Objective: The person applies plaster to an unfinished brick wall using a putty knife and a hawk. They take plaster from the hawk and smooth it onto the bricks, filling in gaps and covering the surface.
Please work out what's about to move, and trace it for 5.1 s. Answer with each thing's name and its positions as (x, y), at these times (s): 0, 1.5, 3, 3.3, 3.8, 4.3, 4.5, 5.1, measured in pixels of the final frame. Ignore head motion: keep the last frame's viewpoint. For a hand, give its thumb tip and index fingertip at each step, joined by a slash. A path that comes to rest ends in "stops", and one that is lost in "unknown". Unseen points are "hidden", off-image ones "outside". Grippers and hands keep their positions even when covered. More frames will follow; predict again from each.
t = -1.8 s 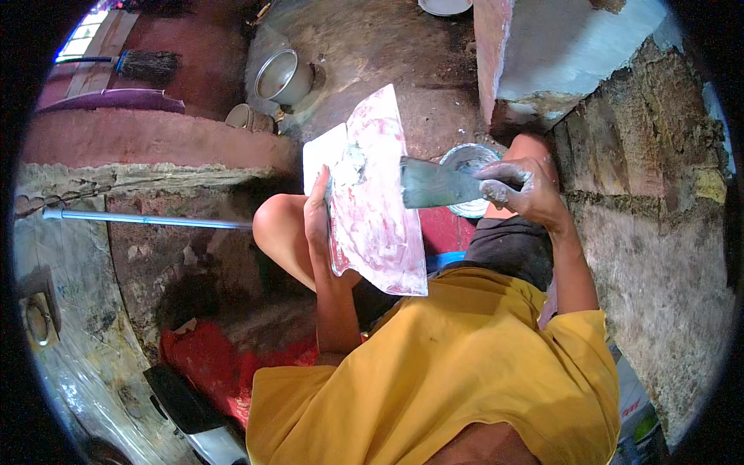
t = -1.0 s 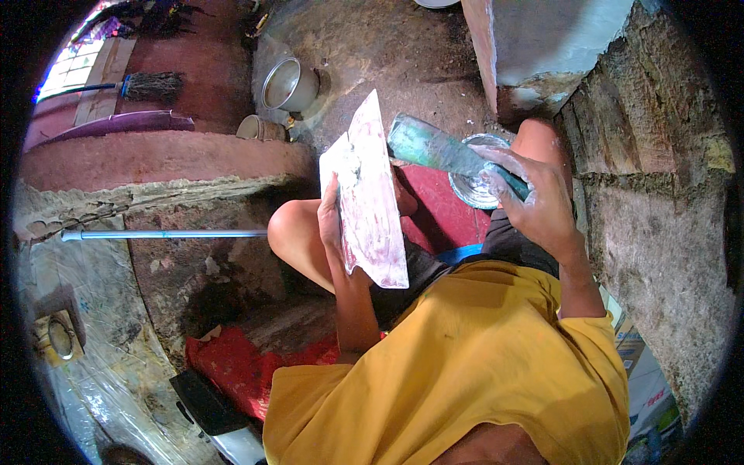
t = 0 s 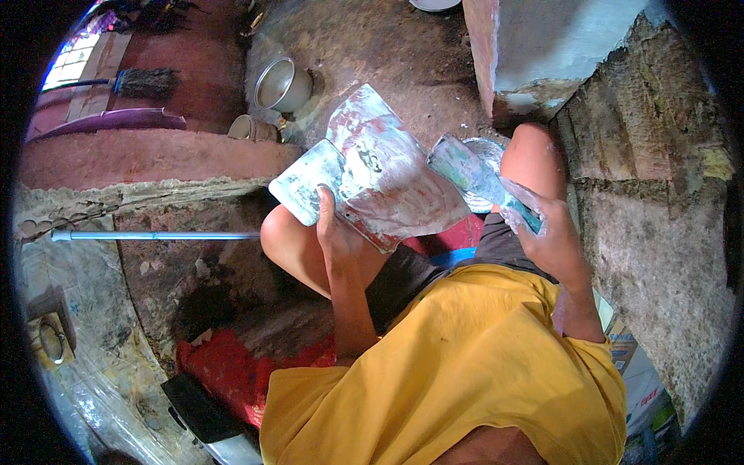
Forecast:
red plaster-smeared hawk board: (388, 177) (407, 184) stops
teal-handled putty knife: (486, 184) (667, 135) (662, 127) (663, 138) (661, 124) (666, 126) (665, 129) (653, 130)
flat rectangular scraper with white grip: (307, 180) (339, 170) (337, 169) stops
left hand: (322, 190)/(337, 170) (347, 178)/(362, 166) (346, 178)/(362, 168) (346, 182)/(363, 172) (346, 177)/(361, 166) stops
right hand: (513, 213)/(506, 183) (666, 173)/(657, 137) (662, 164)/(650, 129) (660, 174)/(652, 142) (656, 160)/(653, 138) (658, 163)/(655, 135) (656, 163)/(654, 139) (650, 163)/(645, 136)

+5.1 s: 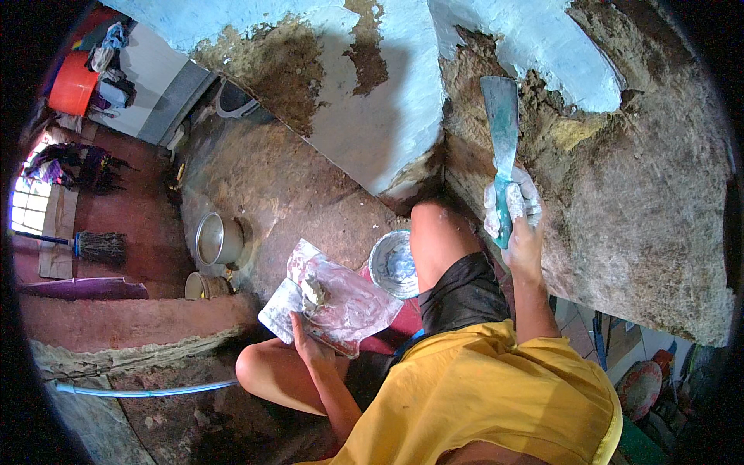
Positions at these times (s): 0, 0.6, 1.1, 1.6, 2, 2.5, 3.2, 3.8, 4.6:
red plaster-smeared hawk board: (342, 300) (344, 299) (350, 300) stops
teal-handled putty knife: (503, 158) (500, 177) (611, 160) (629, 111) (644, 112) (645, 112) (644, 110) (625, 105) (644, 97)
left hand: (293, 314)/(304, 301) (294, 310)/(308, 294) (301, 319)/(317, 306) stops
right hand: (511, 189)/(500, 168) (511, 222)/(513, 188) (643, 208)/(637, 163) (673, 152)/(655, 110) (691, 167)/(678, 122) (691, 168)/(681, 126) (689, 164)/(677, 122) (672, 162)/(662, 122) (688, 170)/(683, 133)

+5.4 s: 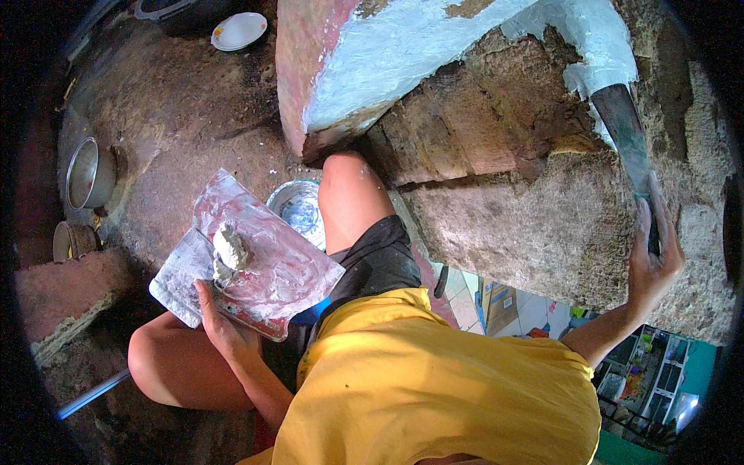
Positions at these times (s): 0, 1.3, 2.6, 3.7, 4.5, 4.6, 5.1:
red plaster-smeared hawk board: (262, 257) (267, 309) (287, 309) (280, 278) (261, 272) (252, 270) (246, 272)
teal-handled putty knife: (634, 157) (323, 214) (322, 232) (308, 231) (340, 217) (346, 212) (335, 224)
flat rectangular scraper with white grip: (184, 276) (198, 277) (224, 234) (209, 243) (184, 253) (178, 255) (171, 261)
left hand: (199, 286)/(215, 268) (204, 290)/(221, 279) (223, 250)/(238, 243) (196, 250)/(213, 236) (173, 264)/(190, 241) (169, 266)/(186, 242) (165, 270)/(187, 242)
right hand: (645, 207)/(652, 185) (378, 192)/(355, 172) (368, 191)/(344, 176) (372, 206)/(348, 193) (402, 212)/(382, 203) (409, 207)/(389, 198) (378, 214)/(369, 204)

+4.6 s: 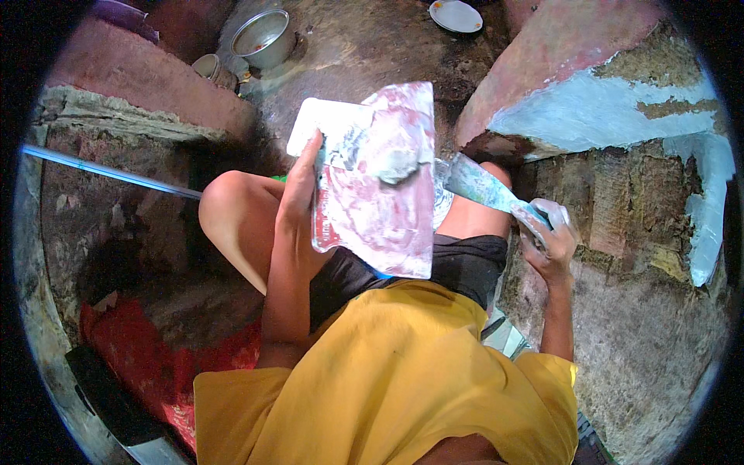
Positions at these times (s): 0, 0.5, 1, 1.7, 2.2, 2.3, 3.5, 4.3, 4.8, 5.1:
red plaster-smeared hawk board: (381, 188) (380, 183) (385, 187) (373, 240) (385, 214) (388, 213) (397, 264) (374, 249) (353, 196) (367, 202)
teal-handled putty knife: (493, 193) (481, 193) (465, 203) (486, 228) (467, 197) (470, 196) (452, 254) stops
flat rectangular scraper with white grip: (331, 133) (327, 130) (333, 130) (375, 166) (365, 143) (368, 142) (409, 195) (439, 130) (453, 190) (441, 179)
left hand: (319, 134)/(343, 130) (317, 131)/(350, 127) (321, 133)/(347, 131) (365, 163)/(377, 167) (358, 141)/(371, 144) (355, 137)/(371, 142) (404, 178)/(421, 187) (338, 229)/(353, 208) (291, 176)/(327, 171) (312, 159)/(355, 168)
right hand: (529, 232)/(523, 211) (506, 218)/(506, 204) (497, 217)/(489, 211) (525, 228)/(513, 215) (506, 222)/(501, 198) (505, 223)/(501, 199) (429, 167)/(418, 156) (464, 129)/(460, 121) (461, 181)/(467, 171) (493, 119)/(470, 122)

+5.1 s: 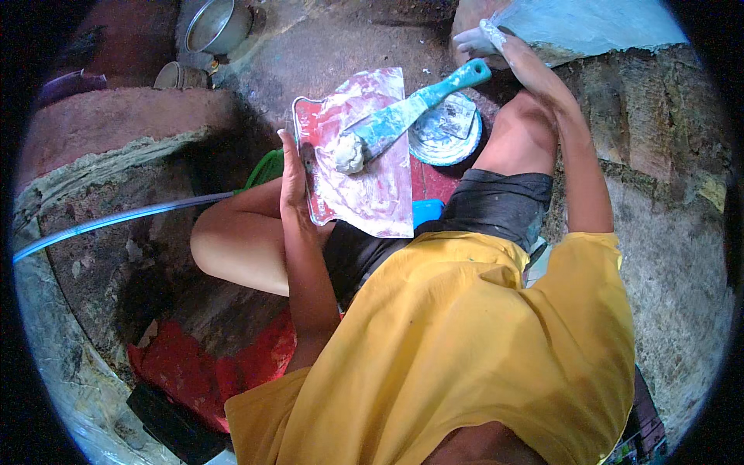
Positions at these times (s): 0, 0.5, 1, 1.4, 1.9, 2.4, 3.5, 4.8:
red plaster-smeared hawk board: (360, 157) (373, 154) (349, 122) (361, 124) (348, 139) (332, 134) (296, 129) (371, 159)
teal-handled putty knife: (414, 107) (422, 123) (432, 119) (412, 107) (418, 93) (403, 106) (439, 120) (424, 87)
left hand: (281, 130)/(337, 122) (304, 130)/(309, 121) (287, 127)/(327, 105) (293, 128)/(330, 107) (302, 155)/(325, 131) (282, 161)/(310, 132) (300, 171)/(293, 137) (337, 192)/(344, 150)
right hand: (485, 28)/(460, 38) (459, 125)/(448, 98) (480, 127)/(467, 105) (442, 128)/(434, 107) (469, 111)/(449, 90) (456, 126)/(427, 109) (493, 131)/(471, 112) (479, 79)/(461, 63)

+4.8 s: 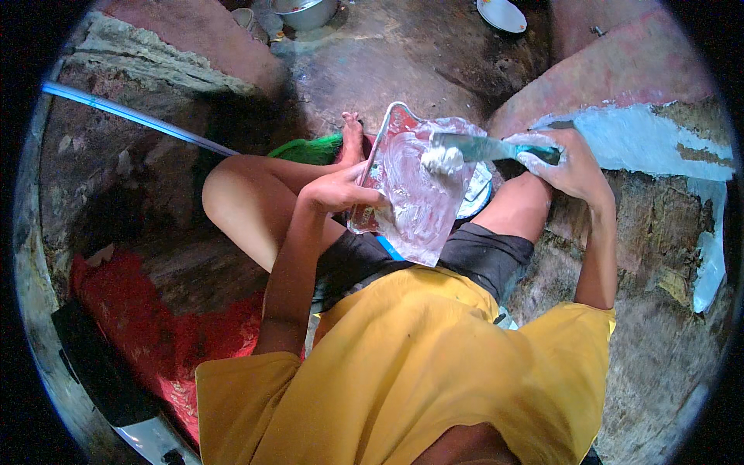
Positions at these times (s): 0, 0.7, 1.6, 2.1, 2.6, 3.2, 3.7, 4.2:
red plaster-smeared hawk board: (418, 186) (396, 151) (383, 139) (393, 135) (382, 143) (389, 133) (406, 152) (413, 153)
teal-handled putty knife: (491, 149) (477, 159) (515, 174) (485, 181) (484, 189) (484, 182) (503, 177) (479, 183)
left hand: (382, 201)/(394, 168) (345, 127)/(372, 121) (326, 125)/(355, 119) (347, 129)/(366, 126) (329, 130)/(361, 119) (343, 133)/(368, 139) (365, 134)/(379, 128) (399, 174)/(396, 143)
right hand: (532, 160)/(523, 144) (520, 187)/(498, 171) (536, 197)/(534, 180) (514, 207)/(503, 192) (513, 205)/(504, 195) (507, 219)/(501, 193) (530, 212)/(527, 186) (513, 219)/(507, 189)

